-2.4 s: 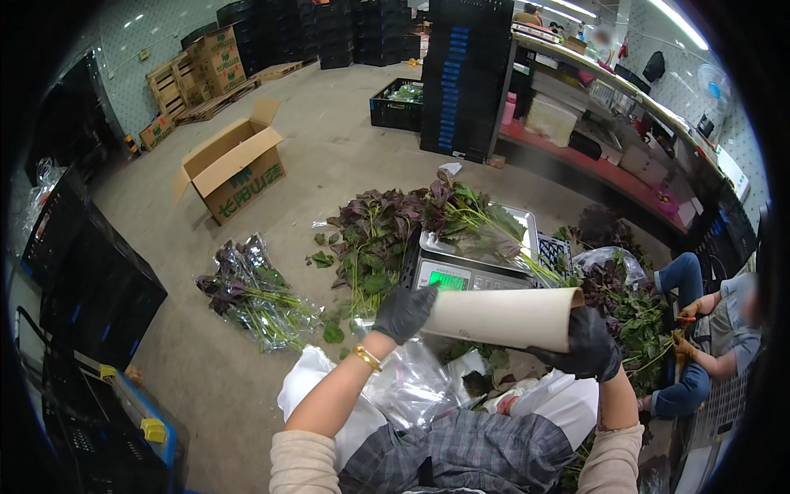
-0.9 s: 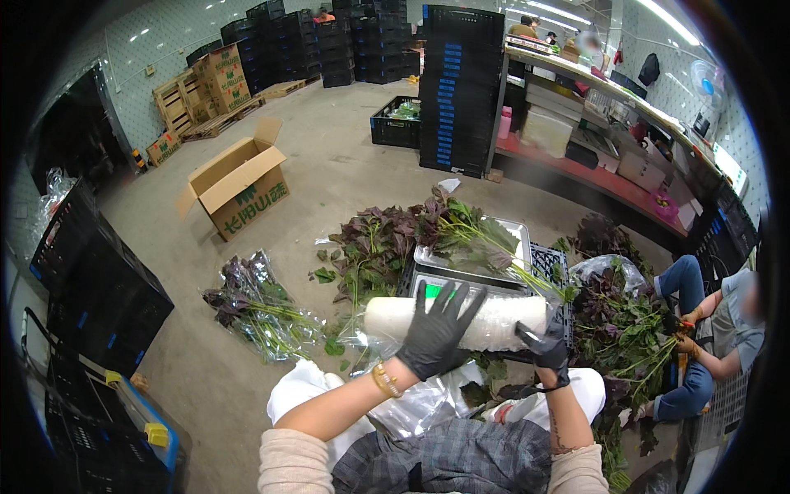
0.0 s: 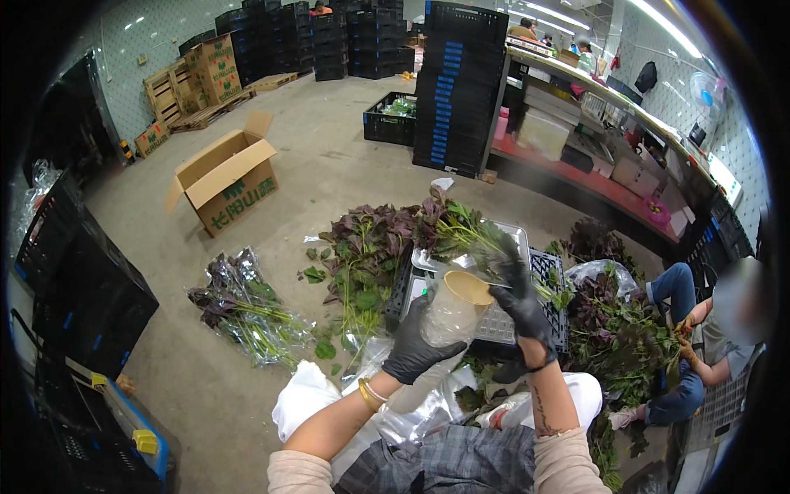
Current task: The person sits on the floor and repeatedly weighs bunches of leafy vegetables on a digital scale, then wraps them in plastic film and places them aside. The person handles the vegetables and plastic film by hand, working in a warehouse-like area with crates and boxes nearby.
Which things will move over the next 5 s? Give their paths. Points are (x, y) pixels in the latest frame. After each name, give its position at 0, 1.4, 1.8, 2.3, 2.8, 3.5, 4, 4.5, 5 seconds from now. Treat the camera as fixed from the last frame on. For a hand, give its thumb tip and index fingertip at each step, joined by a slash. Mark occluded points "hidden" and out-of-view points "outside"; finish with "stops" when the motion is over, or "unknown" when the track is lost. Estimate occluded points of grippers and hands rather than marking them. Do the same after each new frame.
cream plastic tube: (442, 331) (424, 318) (440, 320) (444, 322) (455, 318) (450, 323) (457, 331) (449, 325) (445, 326)
large bunch of purple-green leafy stems: (475, 241) (475, 248) (479, 240) (569, 189) (540, 170) (507, 246) (501, 263) (465, 276) (481, 284)
left hand: (468, 345)/(440, 295) (446, 321)/(413, 278) (452, 327)/(421, 280) (463, 334)/(439, 284) (465, 340)/(441, 283) (472, 343)/(448, 286) (467, 345)/(451, 292) (456, 337)/(439, 299) (463, 347)/(450, 315)
right hand: (481, 291)/(486, 255) (491, 279)/(507, 265) (487, 271)/(491, 267) (547, 196)/(536, 198) (479, 241)/(468, 236) (496, 280)/(484, 263) (509, 289)/(500, 271) (493, 307)/(487, 288) (482, 313)/(481, 294)

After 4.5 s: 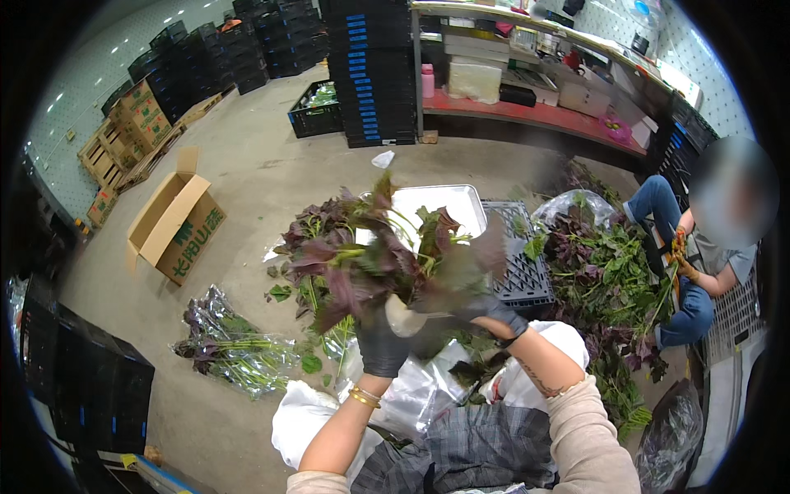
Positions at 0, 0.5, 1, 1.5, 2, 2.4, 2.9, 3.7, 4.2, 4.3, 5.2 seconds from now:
cream plastic tube: (405, 319) (400, 322) (407, 328) (412, 328) (393, 345) (411, 322) (455, 296) (557, 186) hidden hidden (508, 325)
clear plastic sleeve: (405, 326) (406, 330) (407, 335) (410, 334) (393, 354) (411, 328) (448, 308) (456, 250) (337, 261) (317, 277) (327, 288)
large bunch of purple-green leafy stems: (401, 266) (426, 266) (419, 278) (424, 278) (377, 264) (426, 275) (506, 195) (418, 305) (330, 278) (316, 281) (324, 275)
left hand: (417, 328)/(385, 296) (427, 337)/(402, 308) (431, 338)/(399, 300) (432, 340)/(407, 301) (415, 319)/(381, 289) (433, 345)/(406, 299) (412, 386)/(409, 348) (384, 374)/(376, 339) (335, 305)/(330, 289) (326, 309)/(319, 292) (345, 313)/(335, 293)
right hand: (438, 295)/(428, 273) (435, 297)/(431, 275) (432, 293)/(422, 264) (434, 305)/(421, 274) (422, 307)/(419, 296) (429, 327)/(412, 309) (514, 243)/(509, 223) (636, 120)/(627, 98) unknown

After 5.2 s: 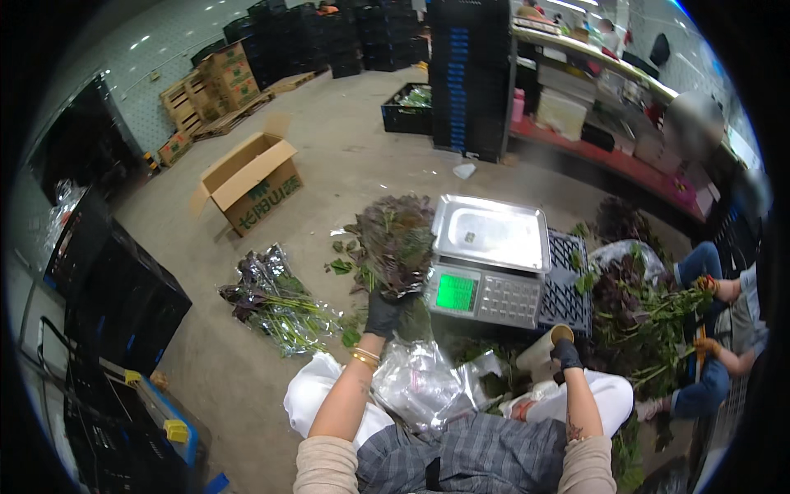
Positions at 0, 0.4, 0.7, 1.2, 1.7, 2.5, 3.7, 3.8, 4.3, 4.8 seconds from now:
clear plastic sleeve: (397, 266) (423, 270) (437, 272) (469, 298) (471, 301) (475, 269) (461, 294) (463, 292) (452, 286) (366, 238)
large bunch of purple-green leafy stems: (397, 253) (422, 260) (443, 289) (465, 325) (470, 324) (471, 311) (458, 285) (459, 285) (449, 279) (372, 240)
left hand: (407, 292)/(403, 272) (420, 296)/(421, 277) (409, 310)/(378, 226) (446, 250)/(458, 225) (493, 246)/(501, 218) (455, 194)/(472, 168) (432, 233)/(452, 220) (434, 227)/(461, 219) (424, 212)/(398, 145) (403, 311)/(417, 289)
right hand: (547, 349)/(552, 342) (500, 299)/(520, 263) (479, 223)/(469, 216) (550, 213)/(550, 195) (511, 244)/(505, 217) (615, 273)/(619, 258) (604, 249)/(603, 226) (614, 249)/(606, 228) (551, 206)/(554, 185) (378, 328)/(356, 281)

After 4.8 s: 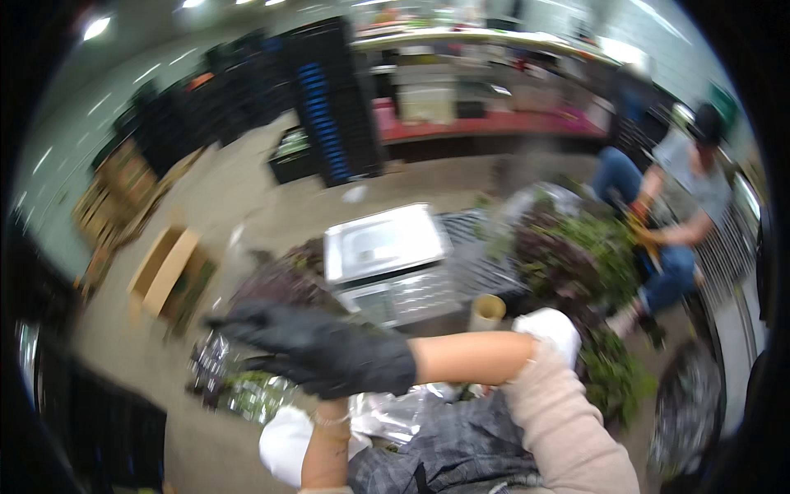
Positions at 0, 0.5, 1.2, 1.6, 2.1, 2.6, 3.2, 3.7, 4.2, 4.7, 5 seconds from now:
clear plastic sleeve: (278, 290) (285, 338) (238, 388) stops
large bunch of purple-green leafy stems: (284, 290) (279, 335) (238, 388) stops
small bunch of leafy stems: hidden hidden hidden hidden hidden (294, 334) (294, 334) (294, 334) (285, 339) (261, 312) (280, 254)
left hand: (315, 341)/(323, 318) (217, 335)/(219, 322) (218, 368)/(217, 354) (220, 387)/(221, 376) (221, 390)/(219, 378) (223, 391)/(219, 381) (225, 394)/(221, 384) (222, 392)/(221, 387) (221, 392)/(221, 385) (239, 376)/(237, 364) (313, 347)/(316, 335)
right hand: (273, 358)/(240, 327) (378, 381)/(368, 373) (352, 358)/(354, 359) (340, 367)/(343, 365) (345, 371)/(342, 370) (279, 284)/(277, 273) (333, 377)/(337, 371) (320, 370)/(322, 368) (289, 364)/(288, 372) (280, 328)/(274, 334) (291, 274)/(285, 280)

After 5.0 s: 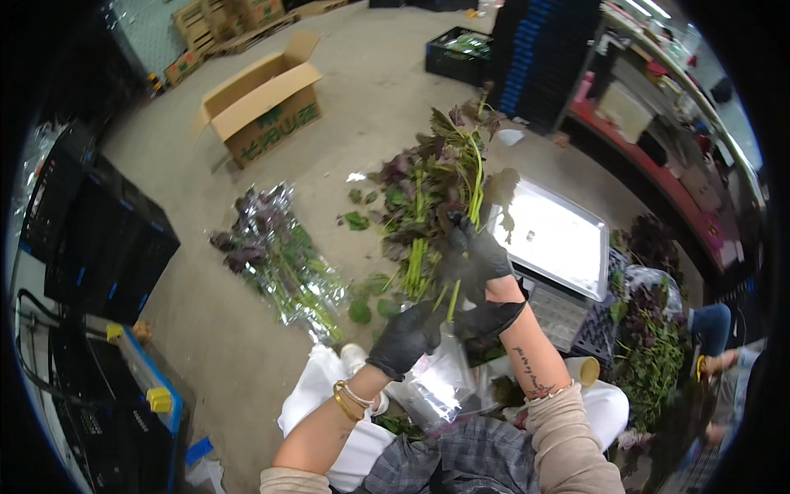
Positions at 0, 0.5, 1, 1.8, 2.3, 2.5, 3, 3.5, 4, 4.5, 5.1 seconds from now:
small bunch of leafy stems: (469, 185) (605, 249) (508, 268) (549, 242) (563, 242) stops
long leafy stems: hidden hidden hidden hidden hidden hidden hidden (441, 235) (440, 221) (453, 187) (546, 242)
left hand: (437, 329)/(445, 312) (499, 323)/(512, 327) (529, 341)/(534, 338) (487, 365)/(487, 364) (415, 316)/(414, 316) (415, 315)/(409, 310) (417, 300)/(415, 303) (409, 255)/(412, 251) (435, 257)/(438, 258) (522, 257)/(528, 247) (462, 281)/(468, 279)
right hand: (467, 220)/(447, 217) (606, 254)/(598, 248) (534, 328)/(522, 314) (581, 272)/(588, 273) (595, 289)/(601, 262) (608, 287)/(612, 270) (606, 288)/(607, 283) (608, 293)/(609, 284) (610, 290)/(613, 285) (558, 302)/(560, 273) (609, 292)/(606, 287)

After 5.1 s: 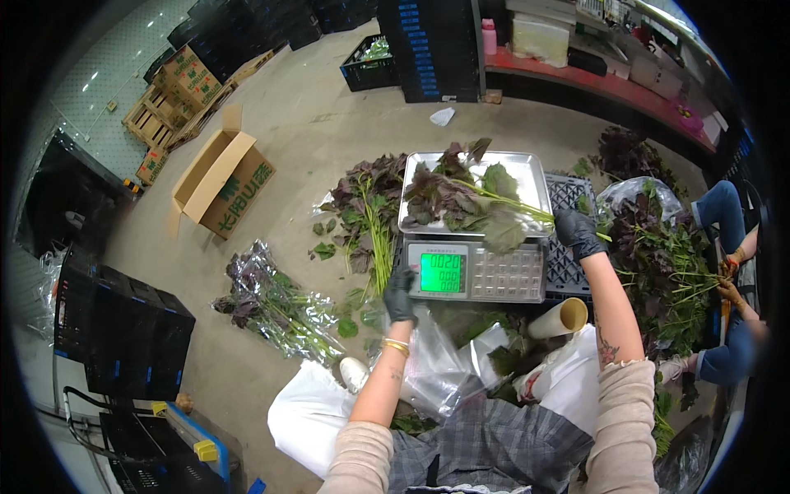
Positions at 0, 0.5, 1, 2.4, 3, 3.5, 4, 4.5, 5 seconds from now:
long leafy stems: (475, 204) (457, 207) stops
leafy stem with purple leaves: hidden (372, 241) (368, 240) (400, 176) (435, 192) (441, 195) stops
clear plastic sleeve: (432, 364) (432, 364) (432, 364) (432, 364) (432, 364) (413, 358) (415, 338) (424, 293) (418, 333)
left hand: (402, 274)/(409, 270) (390, 294)/(378, 286) (370, 283)/(375, 285) (477, 382)/(483, 364) (439, 377)/(445, 370) (450, 365)/(431, 349) (432, 338)/(434, 321) (389, 324)/(386, 291) (407, 325)/(408, 310)
right hand: (560, 223)/(555, 219) (541, 223)/(556, 225) (540, 225)/(548, 226) (475, 232)/(463, 232) (538, 210)/(533, 184) (545, 216)/(543, 207) (496, 276)/(493, 253) (451, 318)/(434, 308) (447, 316)/(435, 288)

